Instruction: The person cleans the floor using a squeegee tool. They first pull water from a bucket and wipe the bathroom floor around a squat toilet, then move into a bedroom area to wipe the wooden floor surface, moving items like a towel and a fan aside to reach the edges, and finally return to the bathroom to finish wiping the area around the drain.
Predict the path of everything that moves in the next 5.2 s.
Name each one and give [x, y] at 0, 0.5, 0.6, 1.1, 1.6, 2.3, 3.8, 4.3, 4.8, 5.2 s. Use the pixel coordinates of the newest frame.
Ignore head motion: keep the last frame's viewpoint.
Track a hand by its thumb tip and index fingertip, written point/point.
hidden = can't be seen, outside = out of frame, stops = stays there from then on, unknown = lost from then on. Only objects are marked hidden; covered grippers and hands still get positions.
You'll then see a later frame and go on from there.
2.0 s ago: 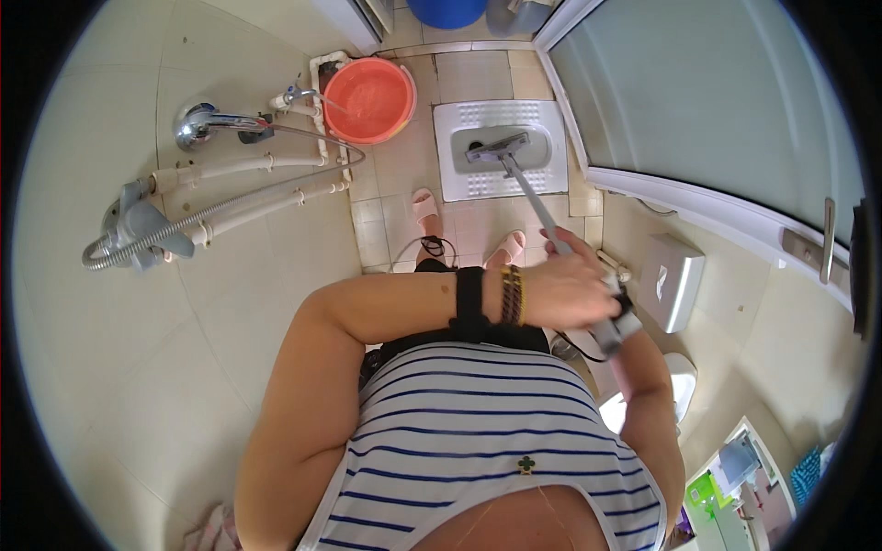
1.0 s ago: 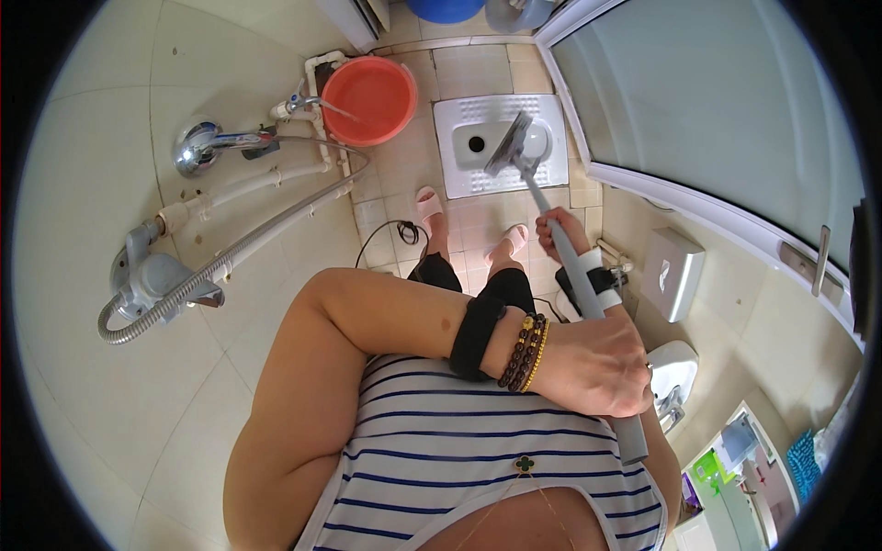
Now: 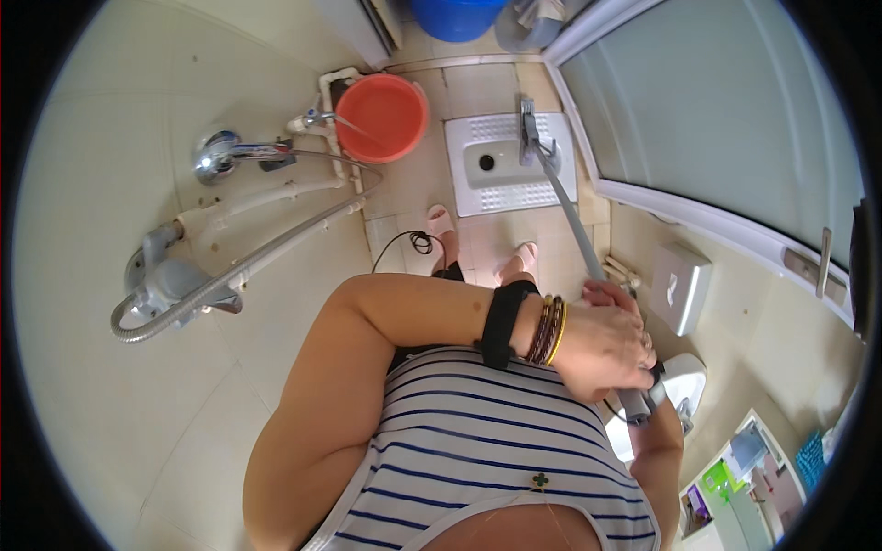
grey long-handled squeegee mop: [576, 227] [537, 256] [538, 259] [530, 259] [538, 260] [534, 258] hidden [522, 257] [532, 244] [534, 232]
orange plastic bucket: [380, 117] [380, 117] [380, 117] [380, 117] [380, 117] [405, 149] [440, 160] [428, 163] [397, 148] [394, 134]
left hand: [610, 377]/[632, 371] [364, 101]/[344, 87] [348, 104]/[328, 92] [370, 121]/[360, 111] [388, 155]/[392, 159] [386, 194]/[386, 195] [402, 173]/[396, 178] [383, 171]/[376, 173] [355, 129]/[350, 128] [392, 141]/[382, 133]
right hand: [603, 284]/[586, 288] [560, 345]/[557, 337] [562, 363]/[559, 358] [547, 369]/[549, 366] [555, 358]/[554, 373] [551, 355]/[551, 368] unknown

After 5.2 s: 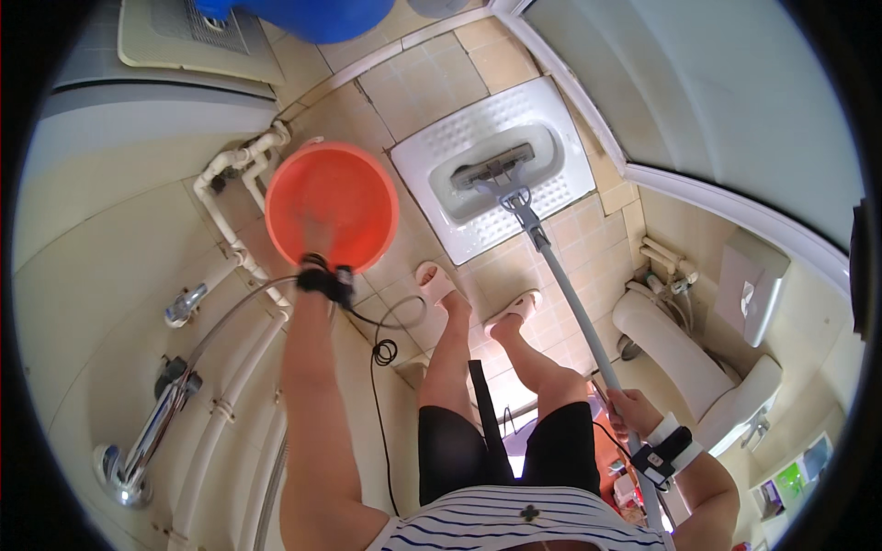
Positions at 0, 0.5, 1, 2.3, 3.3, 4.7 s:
grey long-handled squeegee mop: [572, 300] [600, 400] [611, 417] [618, 473] [651, 431] [812, 275]
left hand: [324, 221]/[309, 213] [520, 250]/[486, 232] [555, 305]/[528, 309] [593, 229]/[563, 275] [605, 268]/[586, 226] [829, 390]/[837, 383]
right hand: [608, 394]/[613, 410] [619, 528]/[619, 514] [595, 497]/[594, 485] [598, 534]/[594, 530] [648, 516]/[648, 509] [737, 240]/[745, 243]

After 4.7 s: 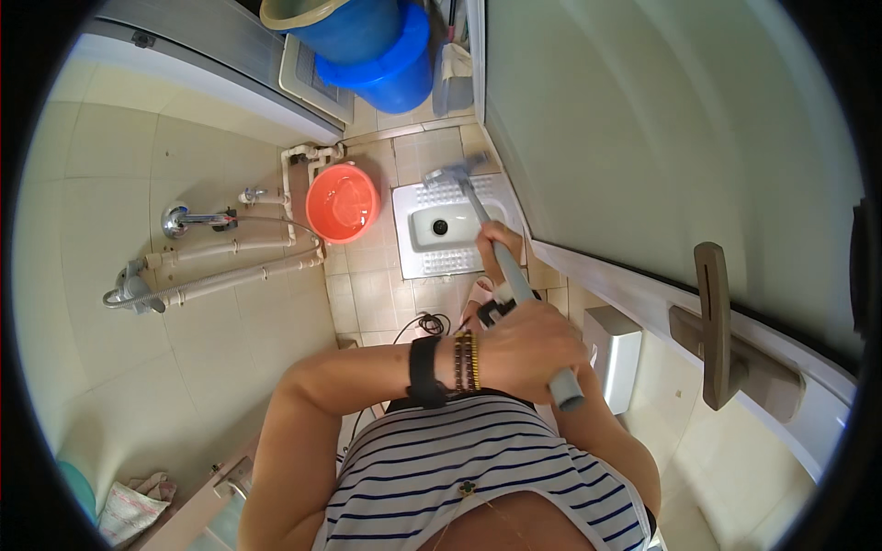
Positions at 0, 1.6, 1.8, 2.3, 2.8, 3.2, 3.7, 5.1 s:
grey long-handled squeegee mop: [496, 245] [332, 351] [298, 332] [332, 310] [424, 272] [391, 249] [360, 281] [342, 298]
left hand: [551, 377]/[557, 367] [267, 404]/[262, 396] [247, 396]/[236, 386] [325, 377]/[313, 372] [416, 324]/[409, 311] [347, 290]/[350, 290] unknown
right hand: [473, 237]/[479, 240] [361, 331]/[368, 319] [316, 301]/[324, 297] [327, 291]/[330, 281] [413, 245]/[421, 253] [414, 252]/[427, 236] [449, 252]/[442, 266] [343, 301]/[349, 296]

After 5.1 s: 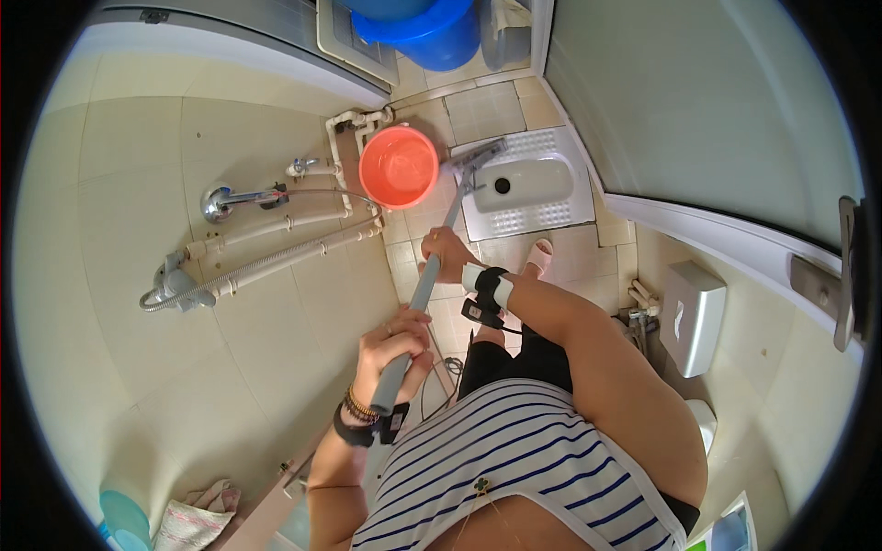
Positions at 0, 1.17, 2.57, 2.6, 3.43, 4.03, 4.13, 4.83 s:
grey long-handled squeegee mop: [433, 262] [540, 298] [468, 191] [464, 187] [394, 240] [338, 47] [327, 50] [521, 500]
left hand: [429, 350]/[422, 350] [506, 322]/[518, 317] unknown
right hand: [425, 266]/[432, 260] [525, 294]/[531, 290] [508, 216]/[490, 214] [509, 212]/[493, 212] [532, 272]/[539, 271] [529, 275]/[539, 266] [529, 265]/[532, 261] [491, 405]/[489, 404]

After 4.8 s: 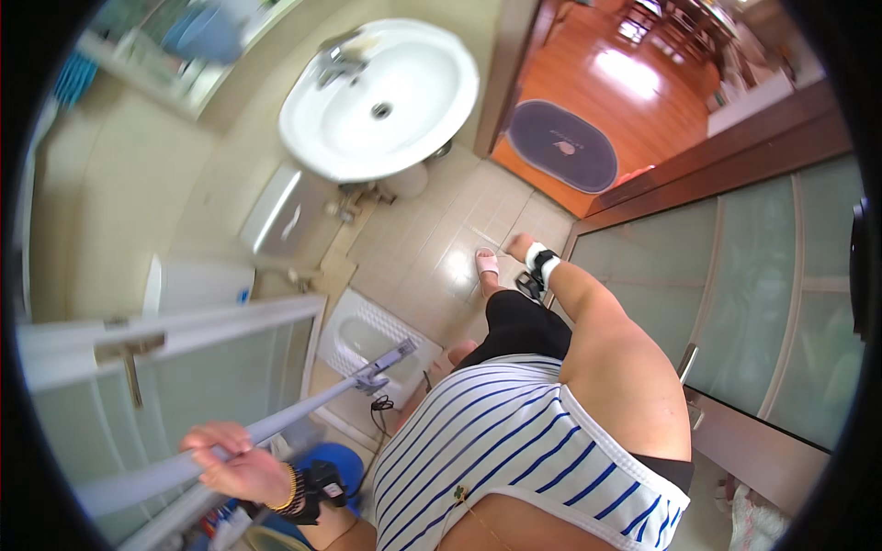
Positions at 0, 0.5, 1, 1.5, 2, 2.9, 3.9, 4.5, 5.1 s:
grey long-handled squeegee mop: [303, 409] [625, 54] [641, 11] outside outside [711, 10] [731, 30] [741, 54] [764, 123]
left hand: [191, 451]/[208, 437] [615, 27]/[596, 45] outside outside outside outside [732, 12]/[730, 14] [752, 29]/[749, 28] [774, 103]/[775, 101]
right hand: [505, 248]/[509, 248] [608, 184]/[608, 185] [628, 152]/[626, 157] [672, 137]/[671, 141] [714, 155]/[713, 157] [743, 91]/[742, 92] [716, 57]/[717, 54] [723, 59]/[725, 63] [751, 136]/[752, 139]

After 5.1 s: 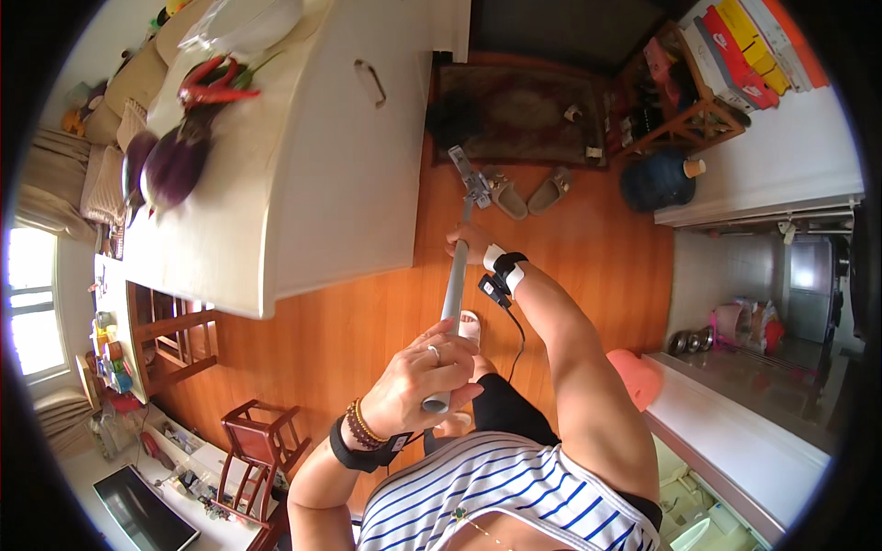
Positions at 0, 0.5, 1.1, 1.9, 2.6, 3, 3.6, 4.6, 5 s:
grey long-handled squeegee mop: [456, 282] [490, 258] [397, 305] [389, 378] [361, 477] [498, 459] [425, 445] [571, 310] [681, 233]
left hand: [473, 385]/[460, 387] [479, 324]/[470, 325] [351, 418]/[349, 421] [344, 498]/[344, 483] outside [461, 511]/[465, 509] outside/[420, 547] [667, 344]/[669, 341] [768, 261]/[760, 260]
right hand: [448, 252]/[462, 250] [497, 248]/[497, 242] [412, 293]/[416, 289] [402, 375]/[403, 366] [365, 465]/[365, 464] [502, 430]/[510, 436] [407, 407]/[411, 407] [510, 314]/[509, 317] [621, 238]/[627, 240]

